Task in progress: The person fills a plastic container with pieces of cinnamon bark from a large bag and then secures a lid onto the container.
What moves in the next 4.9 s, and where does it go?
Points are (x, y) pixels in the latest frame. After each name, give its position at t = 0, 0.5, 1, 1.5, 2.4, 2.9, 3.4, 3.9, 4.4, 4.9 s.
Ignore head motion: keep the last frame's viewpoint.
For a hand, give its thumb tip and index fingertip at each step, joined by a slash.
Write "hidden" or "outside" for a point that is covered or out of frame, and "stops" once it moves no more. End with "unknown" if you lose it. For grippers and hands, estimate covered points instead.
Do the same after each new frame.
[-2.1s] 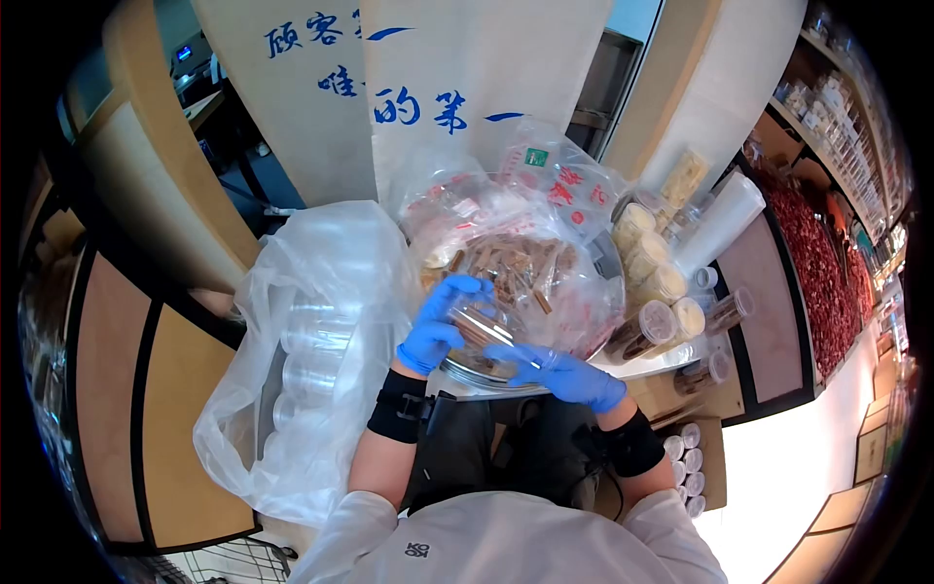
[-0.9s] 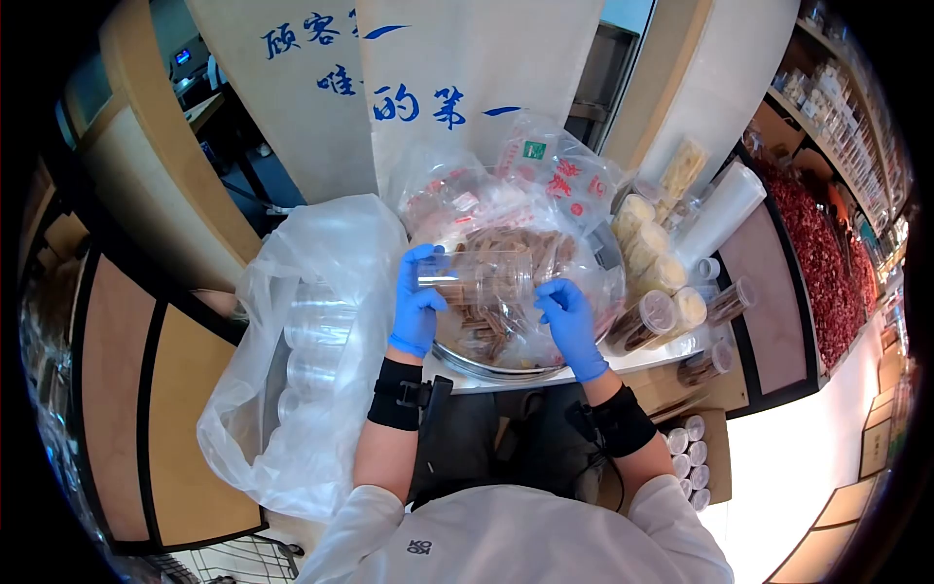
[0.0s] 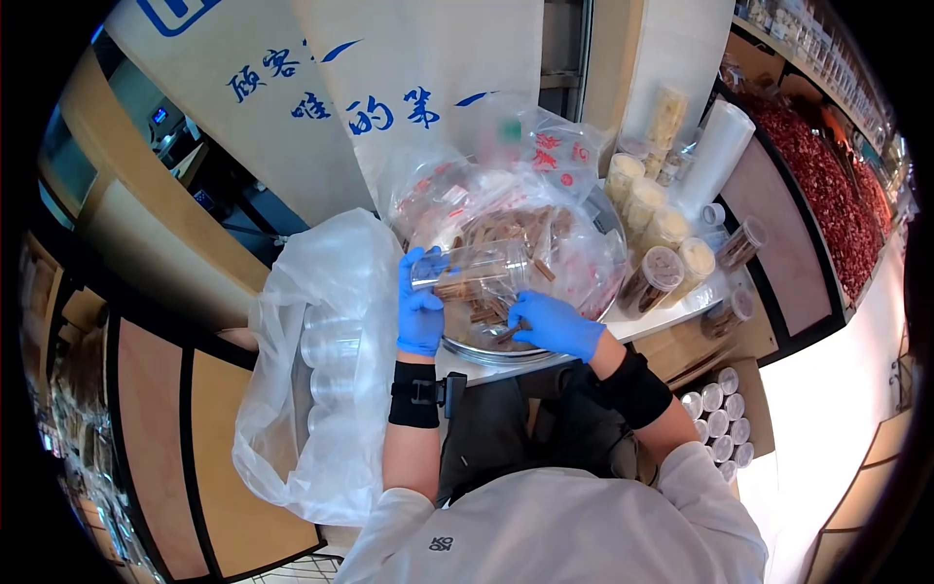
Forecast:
clear plastic jar: (471, 272) (474, 275) (481, 285) (484, 287) (484, 301) (487, 300) (483, 294) (482, 282) (451, 255) (459, 267)
cinnamon bark piece: (506, 334) (520, 288) (491, 298) hidden hidden hidden hidden hidden hidden hidden
left hand: (435, 304)/(422, 245) (439, 306)/(428, 249) (443, 311)/(438, 251) (444, 309)/(444, 252) (450, 316)/(453, 257) (448, 314)/(452, 256) (440, 312)/(437, 253) (448, 306)/(449, 251) (419, 285)/(405, 236) (421, 281)/(412, 231)
right hand: (520, 335)/(513, 322) (540, 293)/(531, 274) (545, 326)/(509, 306) (546, 327)/(501, 290) (541, 334)/(493, 301) (556, 338)/(504, 312) (533, 316)/(504, 284) (549, 271)/(524, 276) (511, 264)/(505, 270) (486, 319)/(483, 305)

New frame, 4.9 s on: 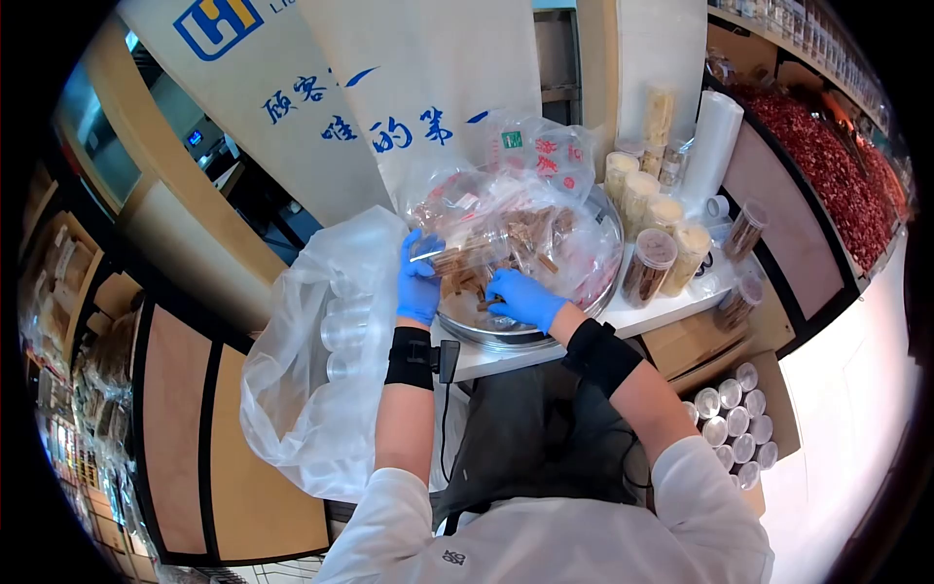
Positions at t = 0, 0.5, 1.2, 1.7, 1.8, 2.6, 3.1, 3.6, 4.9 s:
cinnamon bark piece: hidden (536, 240) (486, 247) hidden hidden hidden hidden hidden hidden
left hand: (427, 267)/(421, 225) (426, 264)/(417, 227) (437, 271)/(432, 232) (440, 270)/(438, 232) (439, 271)/(439, 232) (436, 266)/(433, 229) (434, 270)/(428, 231) (440, 270)/(433, 230) (445, 266)/(440, 229)
right hand: (491, 308)/(489, 296) (522, 235)/(531, 227) (493, 255)/(490, 239) (500, 265)/(496, 250) (500, 262)/(497, 250) (502, 250)/(499, 247) (512, 241)/(501, 250) (509, 253)/(501, 252) (504, 261)/(492, 256)

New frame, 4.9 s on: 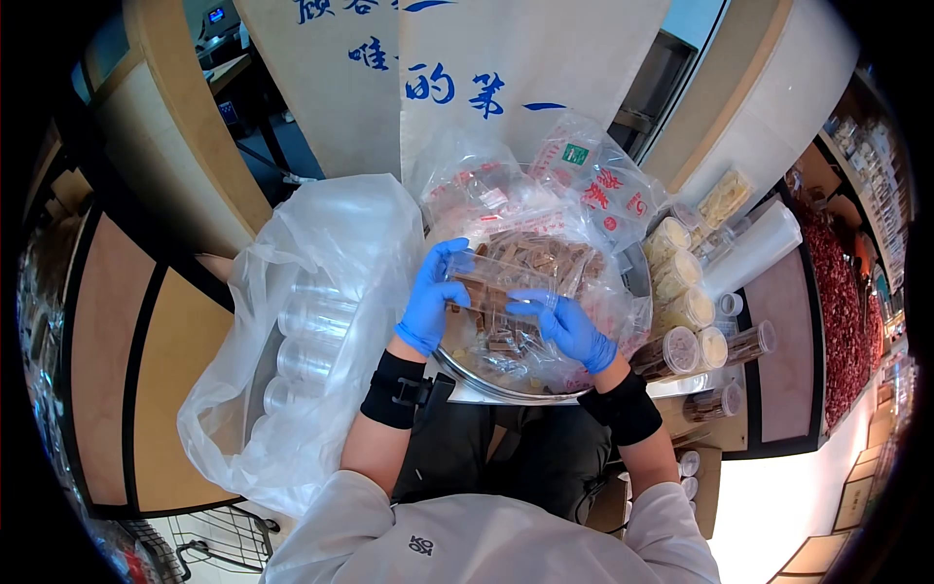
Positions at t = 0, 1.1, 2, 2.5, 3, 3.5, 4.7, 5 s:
left hand: (461, 290)/(469, 241) (456, 288)/(463, 238) (452, 292)/(456, 234) (465, 301)/(473, 242) (465, 293)/(472, 242) (462, 293)/(472, 245) (472, 304)/(485, 250) (465, 295)/(476, 245)
right hand: (533, 311)/(516, 293) (538, 311)/(527, 296) (537, 308)/(529, 291) (524, 324)/(514, 289) (526, 323)/(516, 282) (525, 320)/(516, 289) (530, 333)/(513, 288) (543, 305)/(524, 292)

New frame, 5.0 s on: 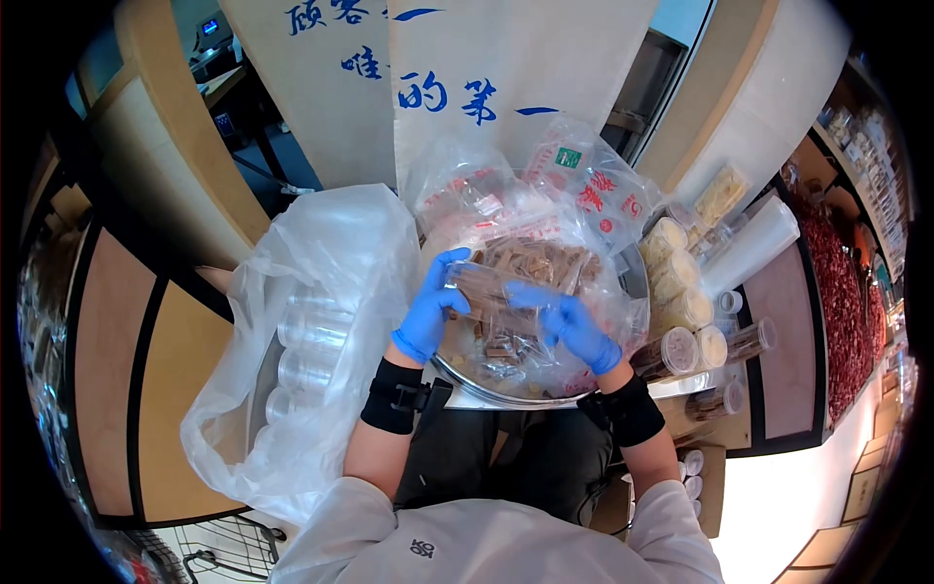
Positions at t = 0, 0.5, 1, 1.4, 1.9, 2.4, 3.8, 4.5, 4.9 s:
clear plastic jar: (499, 295) (478, 270) (479, 272) (478, 270) (480, 274) (487, 295) (491, 299) (482, 275) (486, 283)
cinnamon bark piece: hidden hidden (457, 308) (459, 314) (554, 287) (477, 314) hidden hidden hidden
left hand: (460, 302)/(471, 252) (439, 288)/(434, 238) (439, 289)/(433, 237) (439, 287)/(433, 236) (436, 291)/(434, 238) (440, 306)/(453, 245) (441, 307)/(459, 249) (424, 293)/(433, 237) (425, 297)/(442, 237)
right hand: (538, 310)/(519, 298) (488, 344)/(485, 319) (472, 324)/(464, 309) (470, 329)/(471, 315) (576, 276)/(569, 268) (519, 324)/(497, 315) (513, 327)/(489, 308) (481, 334)/(477, 308) (480, 344)/(475, 324)

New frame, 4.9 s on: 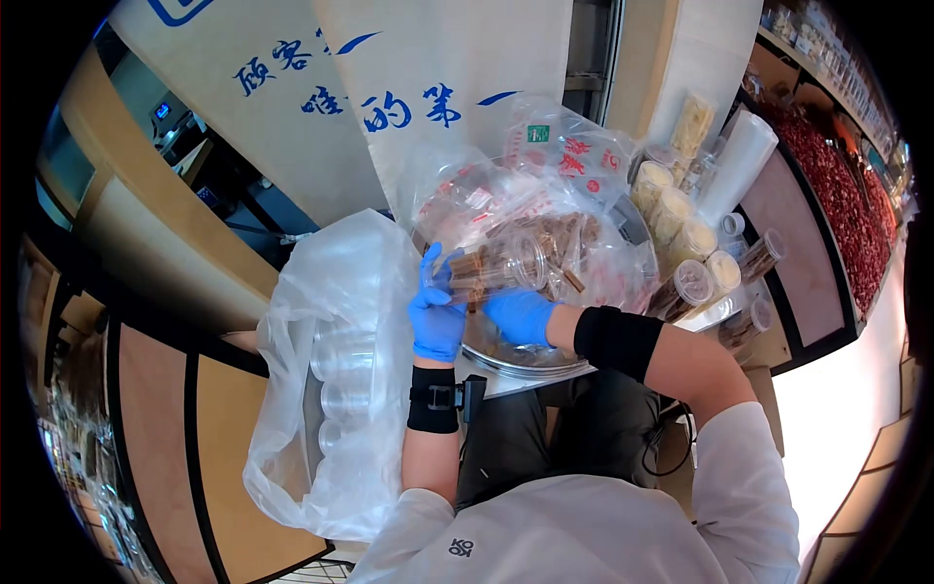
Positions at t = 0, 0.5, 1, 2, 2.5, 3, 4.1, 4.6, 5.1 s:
clear plastic jar: (493, 269) (492, 268) (499, 280) (503, 288) (504, 288) (505, 292) (484, 261) (483, 262) (486, 269)
cinnamon bark piece: hidden (545, 328) (501, 284) hidden hidden hidden hidden hidden hidden
cinnamon bark piece: hidden hidden hidden hidden hidden hidden hidden (509, 306) (564, 265)
left hand: (441, 297)/(441, 240) (446, 298)/(438, 241) (457, 306)/(455, 245) (458, 306)/(465, 248) (459, 307)/(463, 247) (463, 313)/(471, 251) (443, 294)/(431, 242) stops
right hand: (505, 328)/(495, 312) (569, 326)/(560, 318) (543, 290)/(518, 272) (525, 314)/(500, 280) (541, 312)/(521, 295) (537, 329)/(500, 307) (502, 329)/(461, 301) (509, 322)/(496, 296) (578, 251)/(575, 242)

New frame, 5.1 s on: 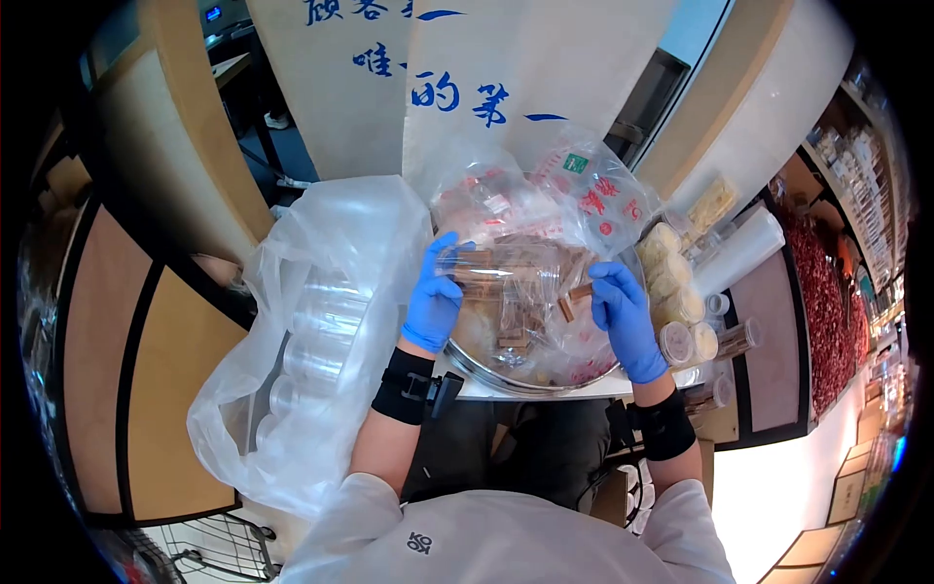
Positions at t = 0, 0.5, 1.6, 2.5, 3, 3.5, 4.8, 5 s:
clear plastic jar: (499, 273) (510, 289) (507, 295) (503, 273) (492, 260) (492, 259) (505, 288) (505, 290)
cinnamon bark piece: (578, 292) (499, 282) hidden hidden hidden hidden hidden hidden
cinnamon bark piece: hidden hidden hidden hidden hidden (482, 315) (485, 283) (486, 285)
left hand: (450, 291)/(454, 232) (460, 300)/(476, 240) (457, 303)/(482, 245) (446, 284)/(460, 232) (443, 282)/(447, 230) (436, 282)/(443, 230) (460, 301)/(475, 241) (459, 300)/(476, 242)
right hand: (595, 283)/(594, 274) (541, 307)/(523, 279) (525, 329)/(503, 294) (520, 298)/(514, 287) (469, 288)/(468, 280) (495, 312)/(488, 303) (529, 318)/(505, 290) (528, 320)/(506, 288)

